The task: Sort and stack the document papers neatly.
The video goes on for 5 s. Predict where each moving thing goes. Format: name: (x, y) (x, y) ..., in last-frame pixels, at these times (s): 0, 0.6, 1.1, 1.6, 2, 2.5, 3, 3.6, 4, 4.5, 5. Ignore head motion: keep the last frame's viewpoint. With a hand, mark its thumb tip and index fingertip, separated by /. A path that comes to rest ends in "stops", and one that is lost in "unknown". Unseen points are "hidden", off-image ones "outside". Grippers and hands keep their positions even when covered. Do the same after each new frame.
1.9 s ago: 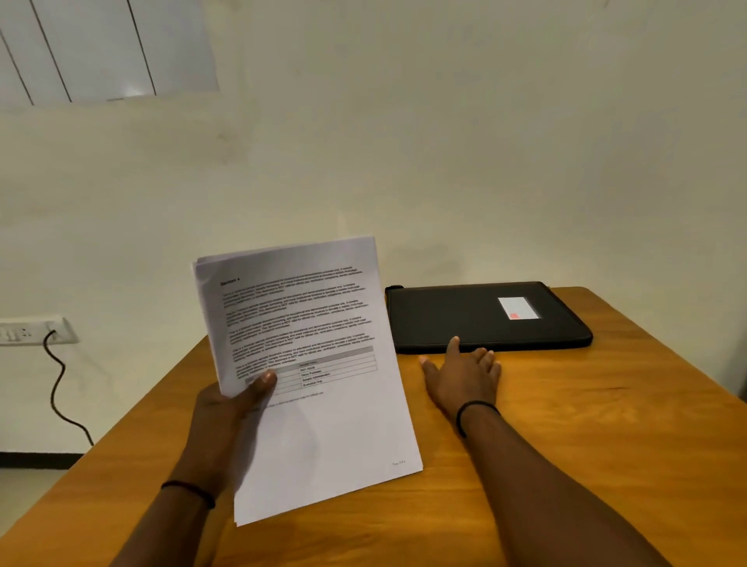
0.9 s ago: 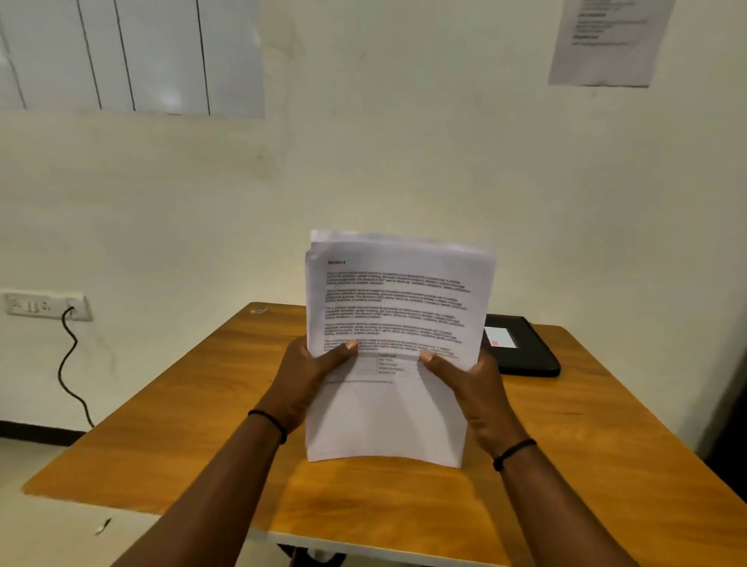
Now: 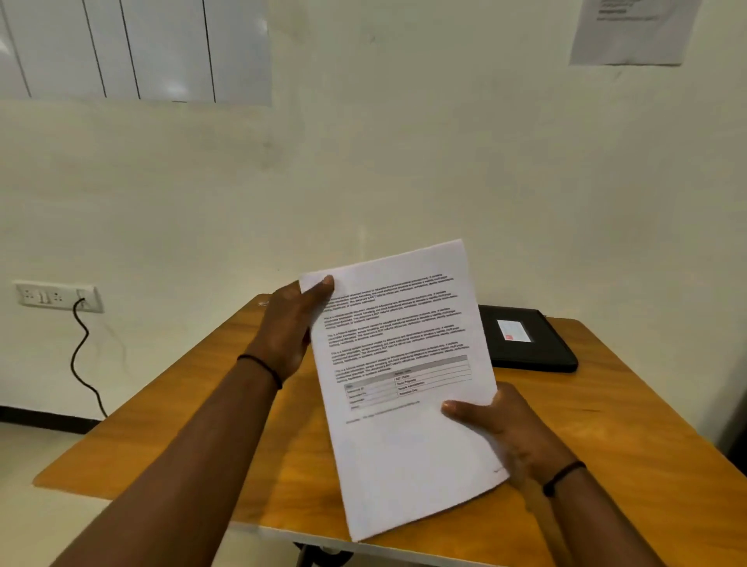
stack of printed white papers: (405, 380) (417, 438) (416, 427) (422, 429) (428, 433) (437, 429) (436, 430) (452, 443) (452, 425) (448, 431) (455, 435)
left hand: (329, 284)/(341, 287) (343, 360)/(351, 363) (332, 344)/(352, 359) (335, 344)/(357, 356) (342, 358)/(354, 358) (346, 375)/(357, 351) (354, 366)/(358, 349) (348, 370)/(349, 366) (348, 363)/(338, 372) (348, 351)/(338, 367) (327, 352)/(325, 361)
right hand: (447, 409)/(441, 380) (374, 388)/(386, 399) (330, 390)/(348, 380) (336, 387)/(349, 381) (354, 376)/(360, 384) (382, 363)/(377, 353) (355, 377)/(369, 375) (414, 356)/(434, 347) (365, 372)/(368, 362) (348, 380)/(369, 373) (378, 363)/(385, 382)

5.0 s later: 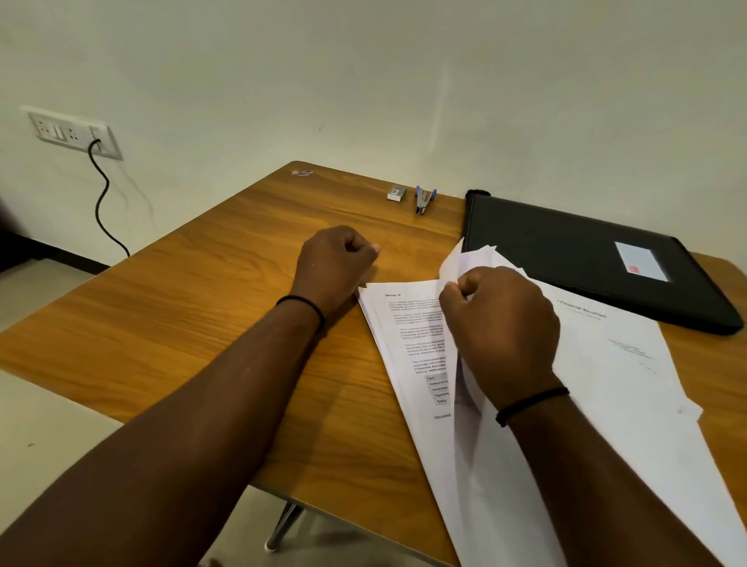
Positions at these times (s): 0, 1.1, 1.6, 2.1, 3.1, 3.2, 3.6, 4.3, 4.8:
stack of printed white papers: (560, 403) (567, 401) (564, 401) (566, 401) (603, 443) (607, 444) (569, 534) (531, 507) (478, 463)
printed section page: hidden hidden (411, 340) (420, 340) (385, 324) (369, 283) (340, 152) outside (381, 135)
left hand: (375, 245)/(371, 257) (410, 271)/(404, 247) (397, 256)/(406, 245) (406, 235)/(421, 256) (321, 178)/(326, 207) (286, 135)/(298, 150) outside unknown
right hand: (453, 275)/(458, 303) (441, 277)/(450, 261) (433, 283)/(445, 289) (427, 288)/(441, 296) (409, 285)/(426, 306) (434, 291)/(438, 305) (517, 217)/(499, 241) (402, 282)/(379, 278) (480, 380)/(528, 357)

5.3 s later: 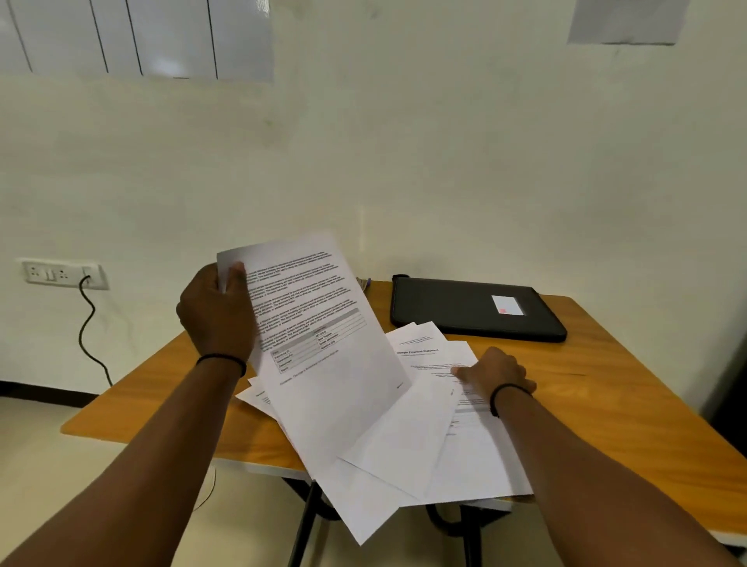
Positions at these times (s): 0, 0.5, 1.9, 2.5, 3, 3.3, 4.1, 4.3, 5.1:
stack of printed white papers: (403, 442) (403, 442) (403, 442) (345, 434) (482, 424) (482, 424) (482, 424) (482, 424) (433, 391)
printed section page: (313, 345) (329, 325) hidden hidden hidden hidden hidden hidden hidden
financial statement title page: (473, 421) (455, 272) (416, 393) (417, 440) (388, 387) (374, 384) (360, 321) (345, 320) (234, 395)
left hand: (233, 266)/(233, 292) (266, 245)/(264, 277) (252, 378)/(247, 397) (300, 382)/(297, 378) (294, 305)/(308, 297) (282, 272)/(304, 274) (327, 307)/(324, 289) (314, 313)/(312, 300) (187, 379)/(164, 366)
right hand: (453, 369)/(481, 371) (468, 239)/(471, 242) (427, 315)/(422, 314) (421, 372)/(421, 371) (416, 302)/(414, 296) (405, 297)/(418, 284) (403, 312)/(408, 295) (392, 316)/(399, 300) (330, 368)/(328, 368)

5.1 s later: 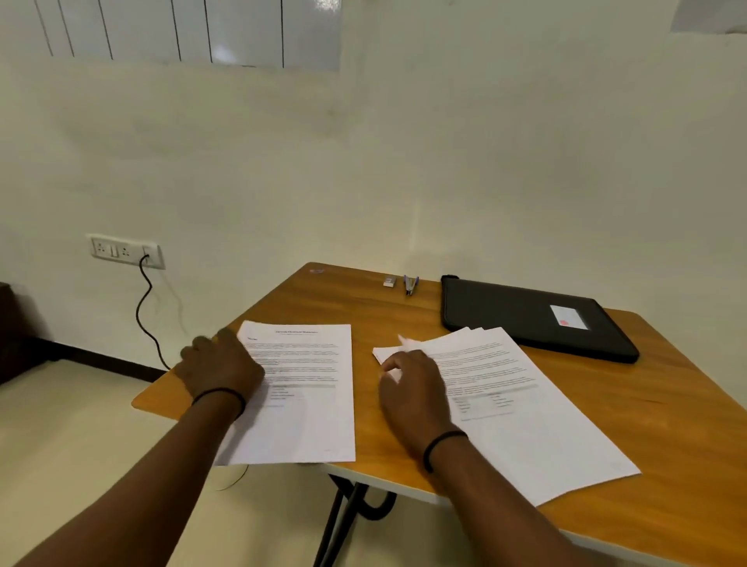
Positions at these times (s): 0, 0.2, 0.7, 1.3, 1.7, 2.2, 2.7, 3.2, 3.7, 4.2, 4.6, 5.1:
stack of printed white papers: (496, 403) (508, 407) (504, 411) (503, 414) (504, 403) (506, 390) (511, 390) (518, 396) (521, 392) (533, 400) (535, 403) (543, 389)
financial statement title page: (292, 386) (282, 387) (325, 372) stops
printed section page: hidden hidden hidden hidden hidden hidden hidden hidden hidden hidden (441, 378) (446, 363)
left hand: (246, 365)/(225, 349) (328, 348)/(312, 338) (416, 350)/(409, 356) (408, 345)/(393, 369) (439, 340)/(439, 332) (436, 333)/(438, 320) (432, 326)/(438, 320) (433, 330)/(442, 325) (418, 305)/(443, 316) (433, 313)/(448, 324) (441, 316)/(431, 311) (418, 286)/(427, 303)
right hand: (386, 368)/(384, 367) (422, 349)/(419, 351) (477, 376)/(483, 367) (484, 374)/(489, 367) (474, 356)/(483, 359) (446, 337)/(469, 326) (468, 335)/(474, 324) (470, 333)/(488, 309) (435, 341)/(451, 342) (454, 337)/(455, 352) (456, 329)/(462, 336) (430, 310)/(426, 303)

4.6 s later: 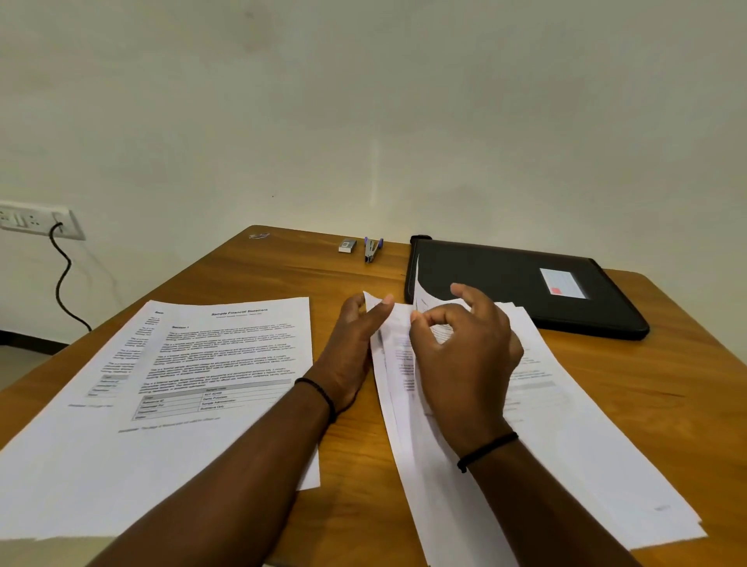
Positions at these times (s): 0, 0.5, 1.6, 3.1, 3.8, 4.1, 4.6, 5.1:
stack of printed white papers: (519, 415) (552, 442) outside stops
financial statement title page: (205, 392) (205, 392) (179, 410) (179, 399) (201, 386) (193, 371) (155, 264) (189, 387)
printed section page: (394, 380) (396, 367) (379, 375) (401, 366) (384, 374) (380, 362) (307, 393) (296, 394)
left hand: (393, 296)/(384, 288) (352, 257)/(367, 283) (239, 500)/(236, 417) (200, 520)/(216, 478) (202, 448)/(196, 456) (156, 373)/(139, 415) (25, 270)/(50, 287) (233, 437)/(235, 424)
right hand: (413, 315)/(421, 325) (364, 296)/(363, 282) (421, 353)/(432, 347) (451, 371)/(458, 367) (444, 374)/(448, 367) (442, 357)/(443, 350) (358, 373)/(359, 369) (305, 352)/(297, 363)

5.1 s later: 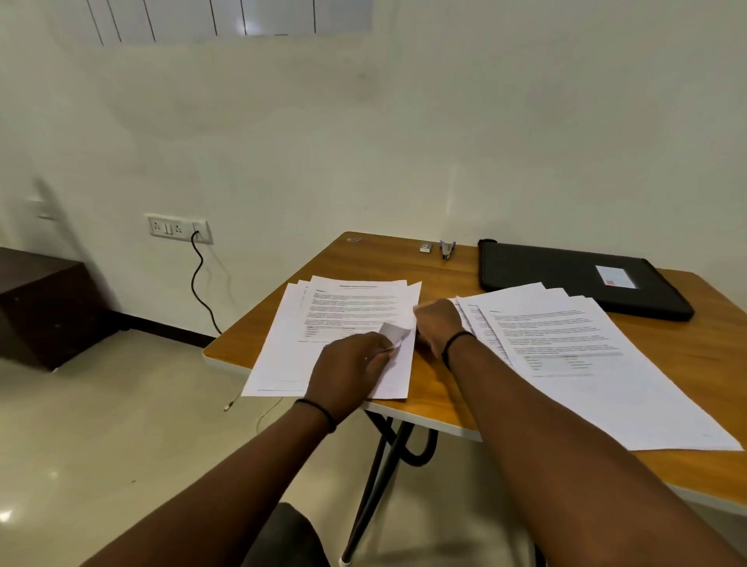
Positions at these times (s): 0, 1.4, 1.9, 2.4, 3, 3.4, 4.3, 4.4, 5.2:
stack of printed white papers: (574, 362) (596, 341) (567, 323) (583, 322) (574, 317) (575, 316) (581, 317) stops
printed section page: (405, 345) (418, 295) stops
left hand: (392, 347)/(387, 344) (469, 299)/(468, 298) (468, 294)/(472, 283) (474, 291)/(476, 280) (494, 296)/(481, 274) (487, 283)/(467, 262) (486, 284)/(489, 288) stops
right hand: (416, 312)/(414, 317) (508, 316)/(524, 289) (503, 297)/(512, 309) (508, 301)/(518, 312) (492, 291)/(499, 297) (502, 291)/(514, 308) (491, 294)/(510, 290) (498, 293)/(508, 294) (497, 292)/(510, 295)

